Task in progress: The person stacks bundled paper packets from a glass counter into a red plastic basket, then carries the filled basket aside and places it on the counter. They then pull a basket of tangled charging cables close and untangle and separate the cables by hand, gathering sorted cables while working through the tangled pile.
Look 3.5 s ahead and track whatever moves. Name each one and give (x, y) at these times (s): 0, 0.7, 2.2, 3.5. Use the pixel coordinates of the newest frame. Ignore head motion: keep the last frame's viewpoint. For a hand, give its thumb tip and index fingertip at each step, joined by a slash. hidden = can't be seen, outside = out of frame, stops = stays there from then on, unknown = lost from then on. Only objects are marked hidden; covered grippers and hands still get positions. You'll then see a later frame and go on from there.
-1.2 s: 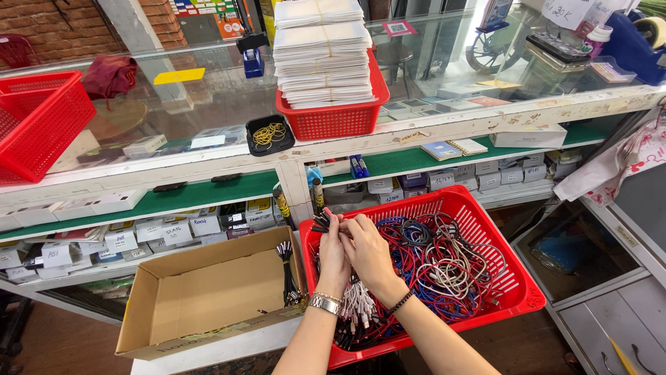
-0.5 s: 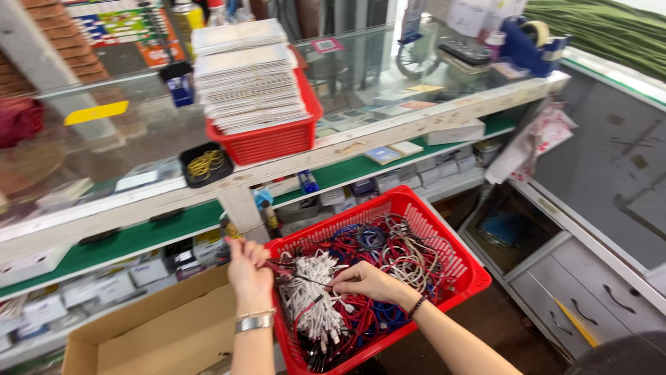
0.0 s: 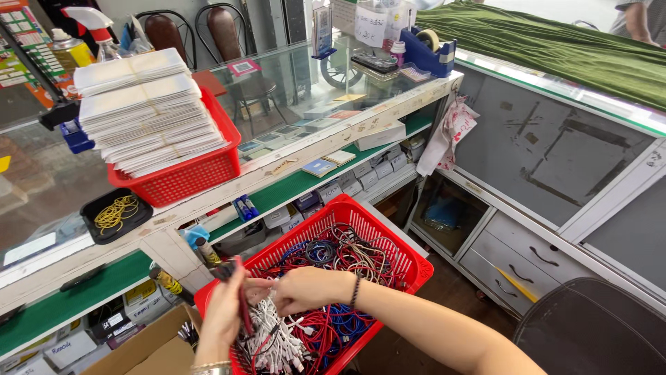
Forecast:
bunch of black and red charging cables: (239, 292) (255, 291) (244, 291) (215, 324)
left hand: (233, 269)/(245, 277) (260, 270)/(269, 286) (239, 269)/(258, 280) (222, 301)/(233, 303)
right hand: (285, 315)/(282, 314) (264, 291)/(260, 283) (243, 258)/(235, 242) (247, 316)/(247, 309)

